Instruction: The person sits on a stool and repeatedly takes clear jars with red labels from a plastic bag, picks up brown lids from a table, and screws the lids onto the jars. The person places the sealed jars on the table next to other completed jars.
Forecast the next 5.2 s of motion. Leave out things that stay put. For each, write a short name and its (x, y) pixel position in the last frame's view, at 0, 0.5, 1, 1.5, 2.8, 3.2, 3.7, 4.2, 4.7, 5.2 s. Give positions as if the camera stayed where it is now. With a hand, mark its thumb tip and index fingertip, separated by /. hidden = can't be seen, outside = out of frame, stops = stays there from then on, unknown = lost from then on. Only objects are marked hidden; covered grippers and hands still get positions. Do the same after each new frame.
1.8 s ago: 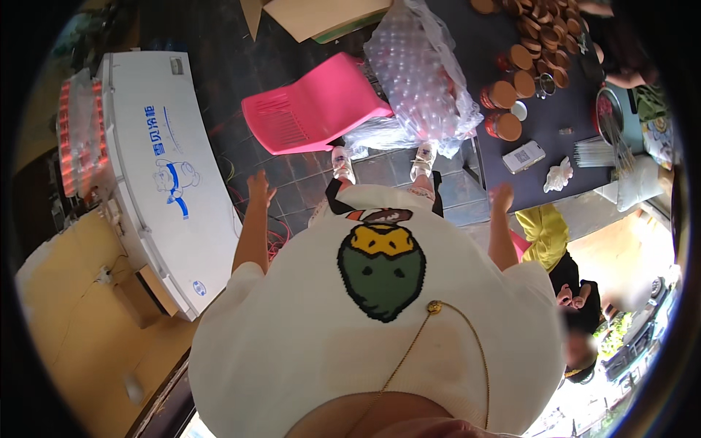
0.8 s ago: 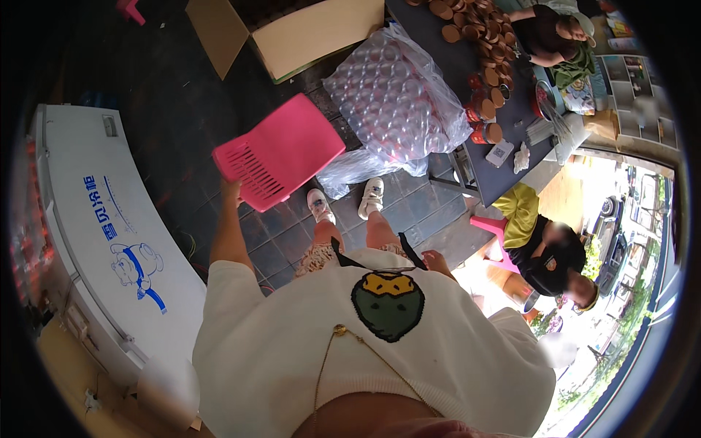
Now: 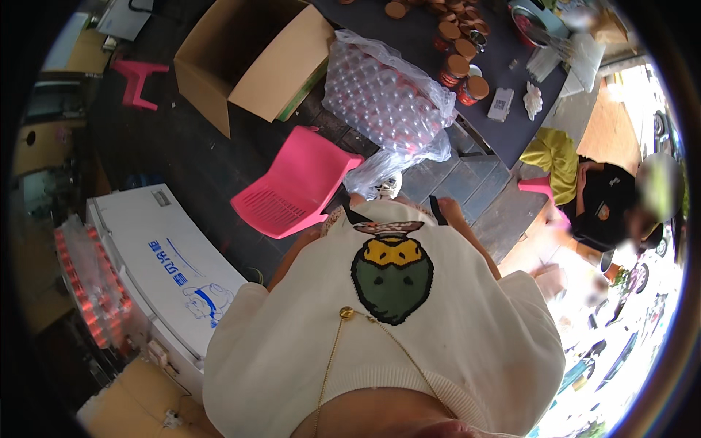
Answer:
pink plastic chair: (296, 184) (296, 184) (296, 184) (296, 184) (336, 145) (345, 139) stops
left hand: (319, 233)/(318, 224) (296, 181)/(296, 177) (306, 128)/(304, 124) (298, 116)/(300, 107) (315, 79)/(314, 72) (329, 73)/(329, 66) (369, 64)/(370, 43) (366, 78)/(366, 77) (354, 103)/(361, 98) (358, 94)/(360, 93)
right hand: (436, 201)/(434, 201) (428, 175)/(426, 173) (435, 218)/(430, 221) (367, 145)/(365, 144) (333, 167)/(343, 160) (344, 156)/(346, 156) (384, 95)/(391, 86) (385, 92)/(384, 92) (374, 86)/(380, 84) (362, 81)/(376, 81)

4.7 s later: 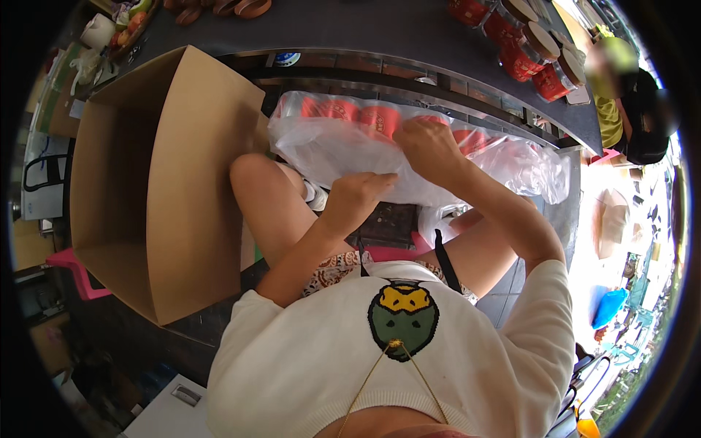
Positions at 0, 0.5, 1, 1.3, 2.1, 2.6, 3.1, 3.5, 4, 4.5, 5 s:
large clear plastic bag of jars: (405, 151) (419, 154) (402, 153) (405, 158) (410, 158) (414, 165) (406, 165) (408, 155) (411, 157) (404, 161) (404, 152)
left hand: (385, 192)/(393, 177) (394, 177)/(402, 172) (398, 181)/(400, 173) (388, 184)/(389, 184) (379, 191)/(392, 185) (386, 192)/(407, 178) (377, 195)/(401, 185) (391, 170)/(415, 140) (396, 180)/(404, 174) (375, 185)/(379, 184) (375, 182)/(378, 178)
right hand: (401, 140)/(408, 131) (393, 147)/(406, 131) (396, 128)/(405, 134) (406, 159)/(414, 151) (423, 120)/(422, 109) (425, 154)/(423, 133) (406, 136)/(399, 113) (407, 131)/(405, 111) (418, 115)/(408, 105) (409, 114)/(398, 100) (342, 102)/(335, 96)

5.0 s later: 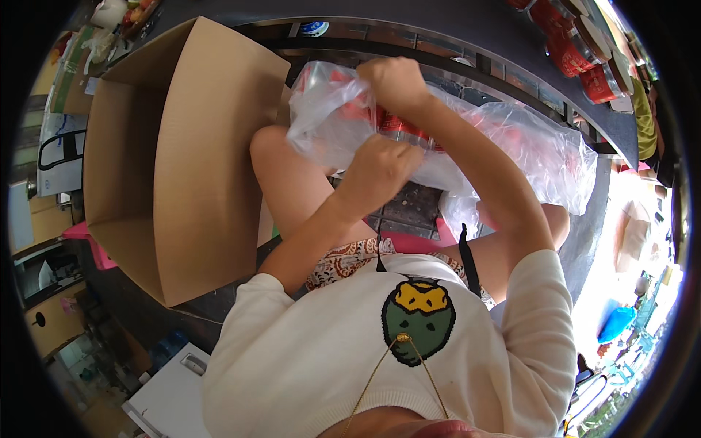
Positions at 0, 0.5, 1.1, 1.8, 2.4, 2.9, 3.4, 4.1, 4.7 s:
large clear plastic bag of jars: (438, 137) (439, 145) (431, 148) (424, 141) (427, 139) (447, 131) (455, 132) stops
left hand: (406, 169)/(410, 166) (381, 191)/(385, 183) (341, 160)/(345, 156) (331, 155)/(336, 147) (369, 201)/(372, 173) (455, 175)/(453, 159) (480, 163)/(471, 148) (461, 202)/(445, 196) (501, 160)/(491, 159)
right hand: (375, 77)/(368, 70) (393, 65)/(388, 53) (311, 68)/(317, 64) (318, 69)/(311, 66) (381, 73)/(363, 46) (493, 150)/(458, 136) (490, 148)/(489, 142) (501, 127)/(504, 122) (507, 148)/(502, 138)

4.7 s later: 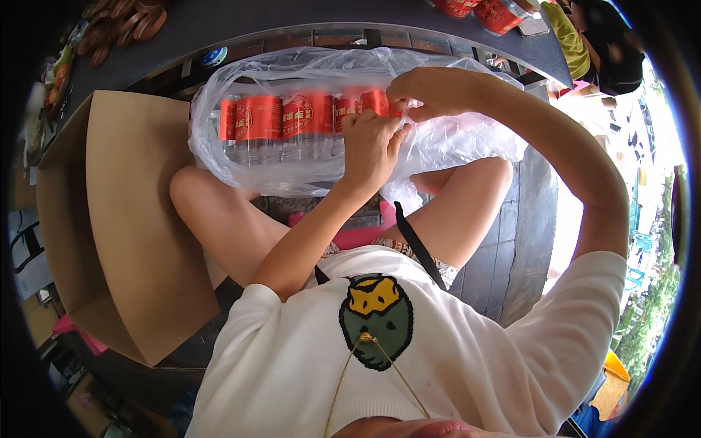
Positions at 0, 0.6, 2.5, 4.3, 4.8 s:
large clear plastic bag of jars: (353, 120) (361, 119) (352, 118) (349, 105) (349, 105)
clear jar with red label: hidden hidden (358, 87) (282, 24) (310, 1)
left hand: (409, 127)/(398, 130) (414, 167)/(415, 145) (423, 173)/(418, 165) (236, 29)/(278, 19) (237, 17)/outside
right hand: (412, 113)/(404, 105) (401, 92)/(403, 75) (394, 126)/(365, 95) outside outside

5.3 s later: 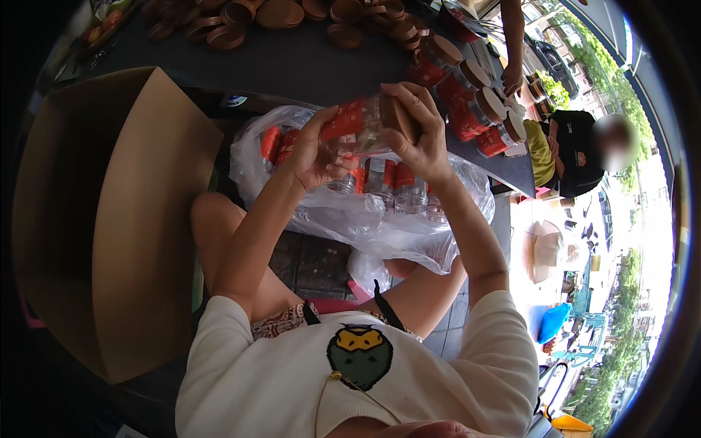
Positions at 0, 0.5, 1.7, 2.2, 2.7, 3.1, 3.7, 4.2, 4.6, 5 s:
clear jar with red label: (356, 126) (361, 125) (441, 88) stops
round brown lid: (399, 119) (400, 120) (459, 73) stops
clear jar with red label: hidden hidden (341, 166) (345, 166) (368, 131) (374, 164) (384, 146) (375, 150) (370, 134) (363, 131)
round brown lid: (345, 36) (345, 36) hidden (367, 100) (392, 95) (384, 139) (433, 144) (421, 142) (416, 125) (408, 120)
left hand: (332, 102)/(361, 127) (356, 147)/(326, 97) (349, 178)/(354, 151) (339, 169)/(360, 160) (373, 106)/(368, 78) (392, 168)/(383, 95) (376, 143)/(365, 122) (356, 134)/(355, 128) (362, 140)/(343, 114) (341, 124)/(338, 107)
right hand: (380, 136)/(387, 88) (411, 95)/(388, 84) (338, 49)/(346, 22) (374, 120)/(381, 105) (409, 81)/(392, 77) (373, 143)/(380, 111) (428, 142)/(424, 110) (420, 149)/(412, 110) (421, 114)/(409, 90) (399, 125)/(398, 94)

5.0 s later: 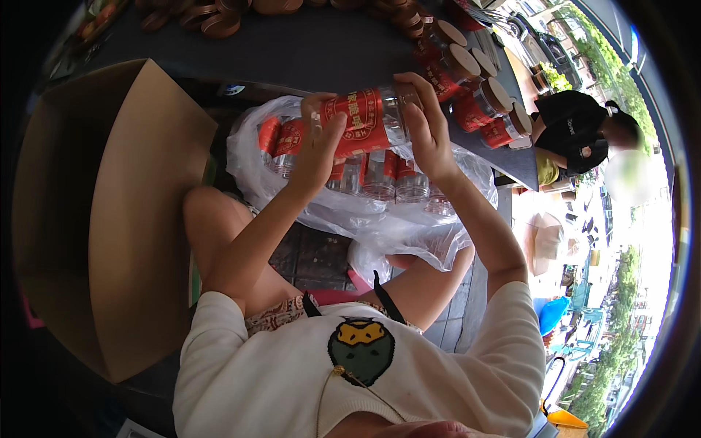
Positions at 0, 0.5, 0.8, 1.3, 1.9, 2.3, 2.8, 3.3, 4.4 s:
clear jar with red label: (361, 122) (406, 55) (419, 53) stops
round brown lid: (410, 111) (417, 27) (437, 34) stops
clear jar with red label: (291, 146) (291, 146) (291, 146) (299, 141) (313, 139) (356, 119) (362, 124) (358, 164) (357, 164)
round brown lid: hidden (219, 26) (219, 26) (273, 14) (387, 85) (425, 132) (419, 133) (401, 171) (400, 176)
left hand: (338, 113)/(335, 96) (325, 116)/(323, 95) (293, 99)/(292, 84) (339, 167)/(332, 163) (336, 157)/(324, 113) (332, 96)/(344, 97) (353, 121)/(328, 79) (344, 115)/(366, 136) (341, 113)/(359, 129)
right hand: (400, 115)/(398, 82) (402, 41)/(413, 15) (328, 28)/outside (268, 30)/outside (376, 92)/(385, 65) (400, 139)/(429, 101) (423, 123)/(418, 90) (390, 199)/(386, 163) (390, 207)/(382, 187)

